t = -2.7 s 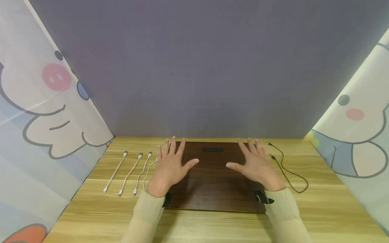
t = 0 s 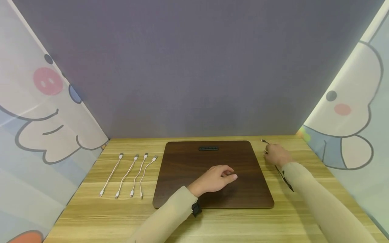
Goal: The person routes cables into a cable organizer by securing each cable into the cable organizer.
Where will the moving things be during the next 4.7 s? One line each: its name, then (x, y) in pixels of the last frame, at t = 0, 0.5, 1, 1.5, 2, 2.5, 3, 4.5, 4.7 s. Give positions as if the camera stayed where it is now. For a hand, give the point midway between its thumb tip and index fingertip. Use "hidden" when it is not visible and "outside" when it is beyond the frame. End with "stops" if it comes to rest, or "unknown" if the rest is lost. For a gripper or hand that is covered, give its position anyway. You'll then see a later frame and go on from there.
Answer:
black USB cable: (280, 173) (278, 170) (282, 184) (281, 190) (275, 188) (271, 185) (264, 187) (240, 178) (239, 178)
left hand: (237, 177) (241, 177) (249, 180) (256, 182) (263, 178) (264, 177) (259, 176) (225, 165) (224, 164)
right hand: (269, 157) (268, 158) (267, 158) (263, 155) (259, 152) (254, 150) (250, 146) (221, 134) (219, 134)

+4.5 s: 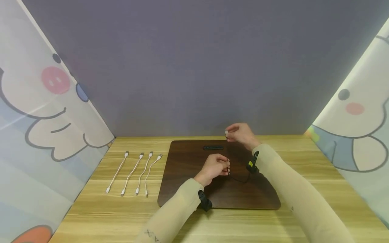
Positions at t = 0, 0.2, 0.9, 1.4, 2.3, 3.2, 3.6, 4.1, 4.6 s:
black USB cable: (246, 180) (245, 179) (241, 174) (238, 172) (240, 174) (240, 174) (243, 175) (250, 171) (250, 171)
left hand: (231, 165) (230, 164) (226, 165) (225, 166) (227, 169) (216, 167) (200, 165) (182, 161) (164, 156)
right hand: (227, 134) (225, 133) (221, 138) (220, 140) (220, 143) (222, 144) (223, 148) (216, 154) (209, 160)

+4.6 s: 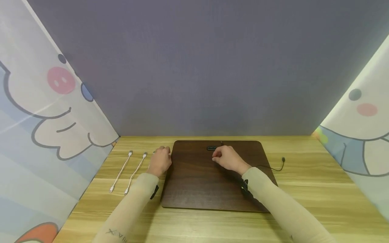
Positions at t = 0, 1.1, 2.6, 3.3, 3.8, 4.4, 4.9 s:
short white USB cable: hidden (152, 184) (167, 166) (179, 161) (188, 161) (203, 159) (213, 154)
left hand: (167, 157) (163, 161) (177, 145) (182, 141) (188, 138) (197, 135) (212, 131)
right hand: (213, 161) (200, 172) (179, 176) (178, 182) (189, 181) (205, 177) (214, 175)

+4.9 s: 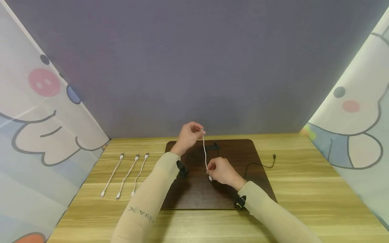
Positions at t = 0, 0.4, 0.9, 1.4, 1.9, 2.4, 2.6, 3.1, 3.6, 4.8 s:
short white USB cable: (205, 155) (212, 156) (215, 156) (216, 157) stops
left hand: (204, 131) (210, 132) (214, 135) (214, 139) (215, 141) (214, 142) (214, 142) (214, 142) (208, 142) (182, 156)
right hand: (207, 175) (214, 176) (219, 178) (221, 179) (220, 177) (219, 178) (219, 179) (217, 182) (216, 183) (210, 181)

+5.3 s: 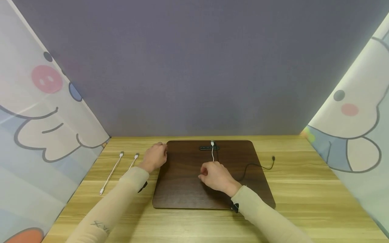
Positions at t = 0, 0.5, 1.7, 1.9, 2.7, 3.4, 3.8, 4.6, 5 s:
short white USB cable: (139, 172) (139, 172) (144, 175) (146, 173) (150, 168) (160, 162) (164, 162) (177, 160) (184, 159)
left hand: (164, 154) (150, 151) (150, 158) (152, 159) (156, 147) (162, 144) (168, 141) (175, 134) (184, 133)
right hand: (200, 179) (193, 180) (186, 183) (184, 184) (170, 176) (157, 177) (155, 181) (175, 181) (181, 181)

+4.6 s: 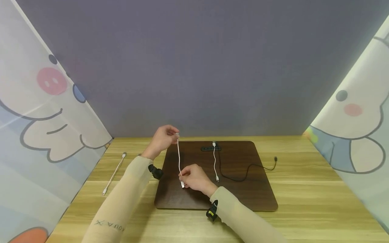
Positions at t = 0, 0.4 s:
left hand: (177, 135) (186, 133)

